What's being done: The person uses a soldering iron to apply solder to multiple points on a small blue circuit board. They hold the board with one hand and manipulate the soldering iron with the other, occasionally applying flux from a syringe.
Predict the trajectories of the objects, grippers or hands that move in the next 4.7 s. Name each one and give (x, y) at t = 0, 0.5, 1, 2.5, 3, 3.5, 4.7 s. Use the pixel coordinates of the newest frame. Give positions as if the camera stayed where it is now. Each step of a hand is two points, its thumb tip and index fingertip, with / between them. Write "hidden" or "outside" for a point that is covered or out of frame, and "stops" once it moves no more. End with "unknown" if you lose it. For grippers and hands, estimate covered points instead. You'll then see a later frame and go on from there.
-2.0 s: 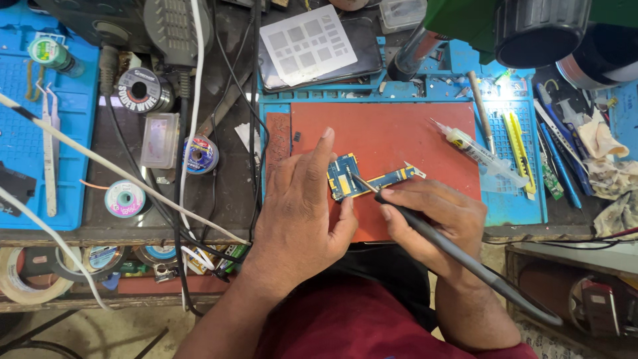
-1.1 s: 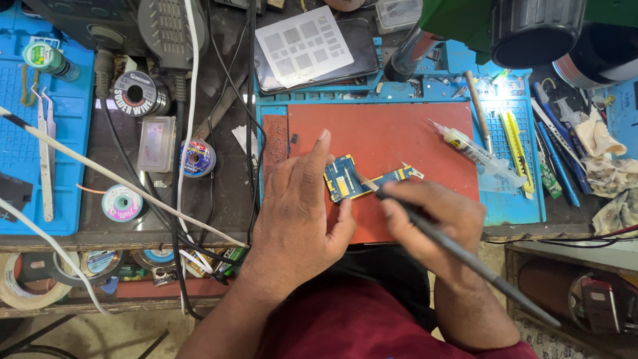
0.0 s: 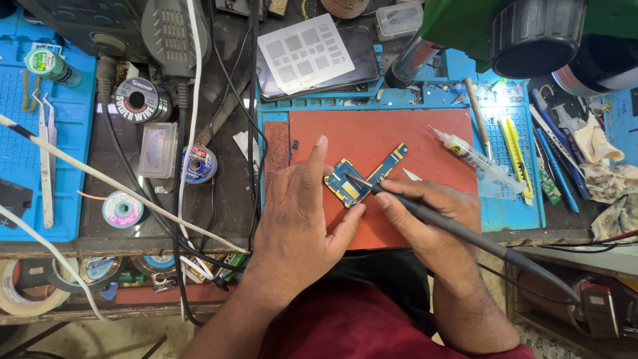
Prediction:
small blue circuit board: (354, 183) (353, 184) (353, 184) (351, 177) (351, 177) (358, 197) (358, 195)
black and grey soldering iron: (433, 217) (427, 209) (431, 209) (439, 220) (428, 224) (461, 224) (459, 229)
left hand: (360, 210)/(319, 139) (359, 210)/(319, 137) (362, 211)/(319, 138) outside (356, 216)/(325, 157) (343, 215)/(345, 144) (342, 213)/(349, 145)
right hand: (384, 196)/(389, 178) (378, 191)/(382, 172) (385, 189)/(390, 173) (396, 192)/(398, 180) (387, 202)/(387, 186) (410, 214)/(419, 190) (404, 216)/(407, 201)

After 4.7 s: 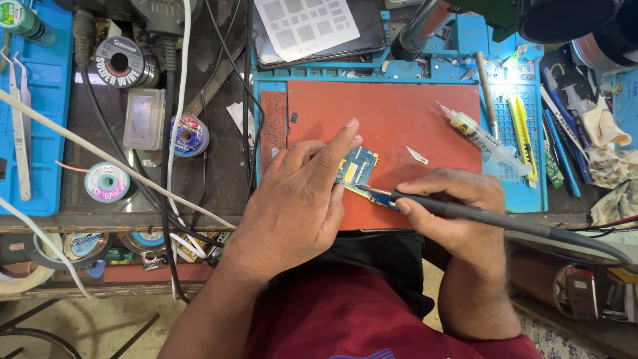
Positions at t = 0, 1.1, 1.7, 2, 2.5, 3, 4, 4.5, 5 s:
black and grey soldering iron: (459, 211) (463, 196) (462, 195) (459, 199) (460, 203) (462, 197) (454, 207) (454, 204) (459, 203)
right hand: (403, 198)/(407, 182) (406, 186)/(410, 170) (406, 184)/(409, 167) (404, 187)/(406, 171) (403, 190)/(407, 174) (406, 186)/(408, 169) (399, 197)/(403, 180) stops

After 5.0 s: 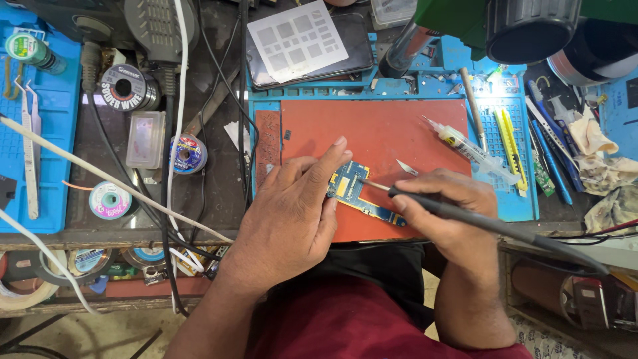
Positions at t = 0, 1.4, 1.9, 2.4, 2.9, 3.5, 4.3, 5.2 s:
left hand: (333, 204)/(339, 141) (333, 202)/(341, 174) (334, 202)/(341, 178) (333, 204)/(335, 194) (332, 204)/(345, 163) (332, 203)/(346, 154) (332, 203)/(341, 147) (328, 205)/(339, 152)

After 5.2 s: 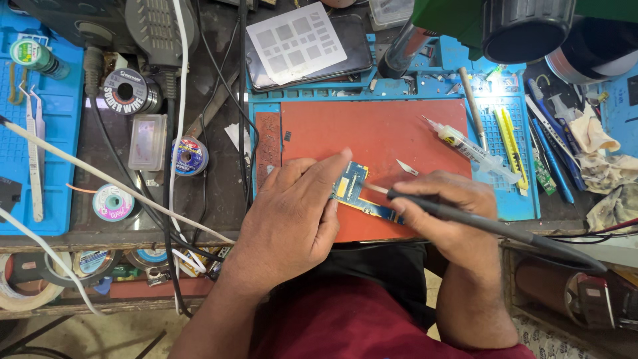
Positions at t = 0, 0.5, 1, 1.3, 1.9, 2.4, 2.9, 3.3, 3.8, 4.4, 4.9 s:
small blue circuit board: (350, 187) (317, 186) (334, 180) (345, 176) (353, 182) (354, 185) (372, 178) (378, 192) (351, 166) (352, 165) (360, 164)
black and grey soldering iron: (452, 213) (405, 216) (406, 207) (440, 216) (434, 230) (469, 226) (462, 218) (467, 213) (441, 216) (428, 219) (482, 210)
left hand: (328, 206)/(339, 153) (311, 186)/(324, 140) unknown
right hand: (395, 204)/(398, 186) (358, 206)/(355, 191) (357, 186)/(351, 178) (392, 193)/(391, 176) (391, 209)/(394, 191) (415, 207)/(415, 192) (417, 198)/(420, 182) (423, 191)/(429, 178) (398, 196)/(401, 182) (392, 194)/(396, 178) (449, 182)/(452, 173)

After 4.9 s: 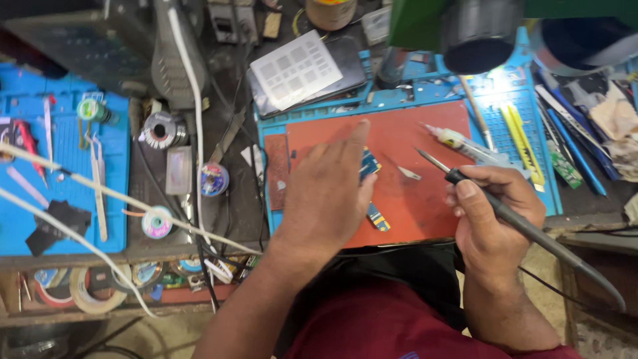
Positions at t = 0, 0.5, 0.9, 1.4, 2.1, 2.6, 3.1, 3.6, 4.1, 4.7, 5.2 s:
small blue circuit board: (370, 172) (322, 171) (331, 170) (365, 200) (360, 188) (374, 190) (356, 179) (361, 176) stops
black and grey soldering iron: (498, 208) (408, 204) (402, 198) (461, 216) (508, 217) (527, 225) (525, 229) (492, 238) (494, 240) stops
flux syringe with yellow label: (475, 150) (475, 150) (475, 150) (475, 150) (469, 153) (470, 175) (463, 186) (432, 204) stops
left hand: (377, 180)/(363, 119) (326, 172)/(302, 112) (311, 185)/(303, 163) (349, 230)/(342, 188) (360, 218)/(328, 145) (359, 218)/(369, 149) (368, 203)/(347, 134) (370, 208)/(342, 139) (378, 212)/(345, 143) stops
right hand: (462, 182)/(465, 173) (395, 186)/(391, 165) (387, 190)/(390, 157) (438, 185)/(452, 171) (482, 172)/(488, 154) (467, 193)/(505, 181) (480, 201)/(522, 191) (456, 208)/(483, 203) (461, 213)/(480, 210) stops

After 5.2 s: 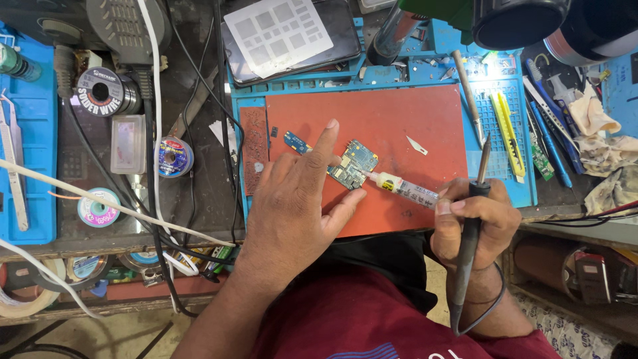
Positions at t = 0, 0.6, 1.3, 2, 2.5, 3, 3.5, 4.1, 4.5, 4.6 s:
black and grey soldering iron: (470, 232) (487, 240) (451, 235) (465, 198) (452, 202) (454, 198) (453, 194) (453, 194) (457, 193) (459, 193)
flux syringe with yellow label: (418, 193) (428, 192) (468, 128) stops
left hand: (362, 200)/(332, 123) (360, 199)/(331, 123) (344, 194)/(330, 123) (334, 181)/(334, 127) stops
right hand: (441, 204)/(461, 201) (457, 203)/(480, 203) (411, 213)/(415, 189) (412, 184)/(412, 170) (395, 184)/(397, 169) (396, 182)/(397, 169) (398, 178)/(401, 166) (399, 178)/(400, 167) stops

